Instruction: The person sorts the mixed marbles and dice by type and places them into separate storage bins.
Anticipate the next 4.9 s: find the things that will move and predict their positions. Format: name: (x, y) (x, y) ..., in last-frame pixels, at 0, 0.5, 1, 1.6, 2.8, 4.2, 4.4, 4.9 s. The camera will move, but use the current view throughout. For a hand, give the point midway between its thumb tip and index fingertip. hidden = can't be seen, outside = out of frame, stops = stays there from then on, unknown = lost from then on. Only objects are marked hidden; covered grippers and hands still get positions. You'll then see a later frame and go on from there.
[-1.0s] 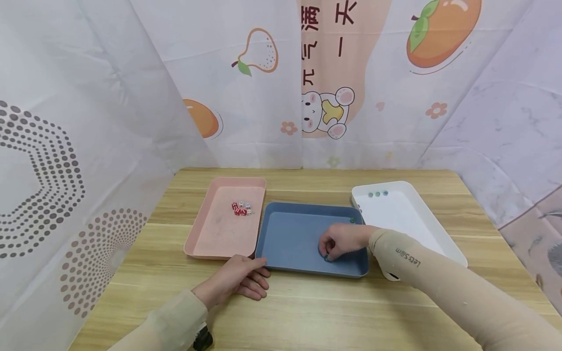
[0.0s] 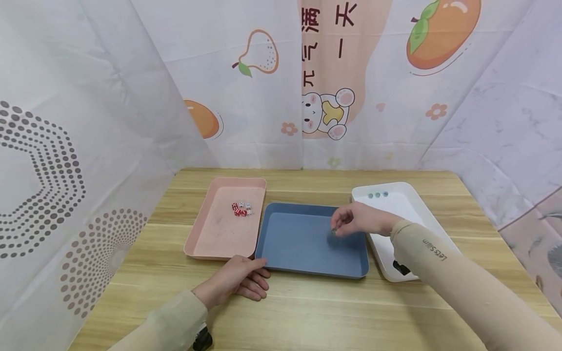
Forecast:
green glass marble: (334, 231) (362, 210) (391, 205) (396, 207) hidden hidden hidden hidden
right hand: (333, 234) (362, 213) (390, 206) (394, 213) (358, 215) (365, 228) stops

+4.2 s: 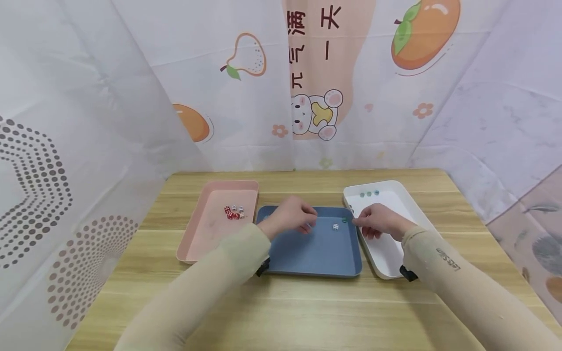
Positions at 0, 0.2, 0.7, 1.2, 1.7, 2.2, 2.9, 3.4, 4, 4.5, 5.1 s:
white die: (335, 226) (335, 226) (335, 226) (335, 226) (330, 222) (308, 213) (264, 208) (249, 209) (229, 209) (223, 213) (224, 217)
left hand: (316, 220) (319, 221) (332, 226) (335, 230) (329, 227) (306, 217) (262, 211) (244, 213) (224, 213) (219, 217) (220, 220)

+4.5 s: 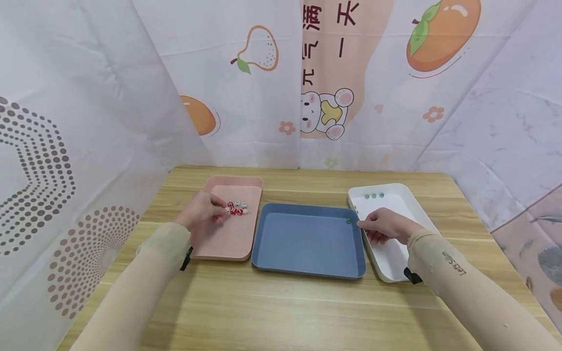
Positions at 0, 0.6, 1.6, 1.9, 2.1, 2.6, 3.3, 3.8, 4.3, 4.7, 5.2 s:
left hand: (223, 213) (224, 216) (242, 204) (271, 199) (289, 199) (323, 207) (339, 218) (346, 223) (348, 223) (349, 227) (350, 228)

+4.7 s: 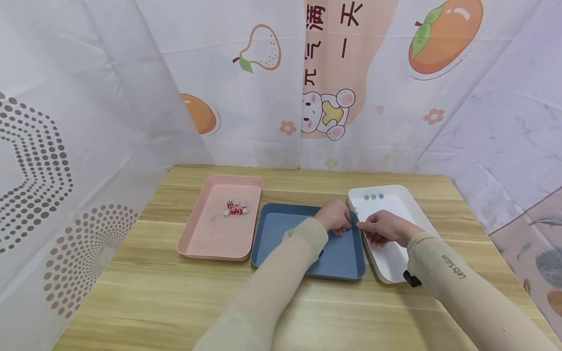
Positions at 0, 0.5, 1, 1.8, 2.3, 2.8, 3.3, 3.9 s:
green glass marble: (349, 222) (349, 222) (350, 220) (360, 212) (364, 213) (373, 219) stops
left hand: (349, 228) (350, 229) (350, 226) (361, 215) (365, 216) (373, 221) stops
right hand: (362, 234) (362, 234) (362, 234) (362, 233) (377, 231) (389, 238) stops

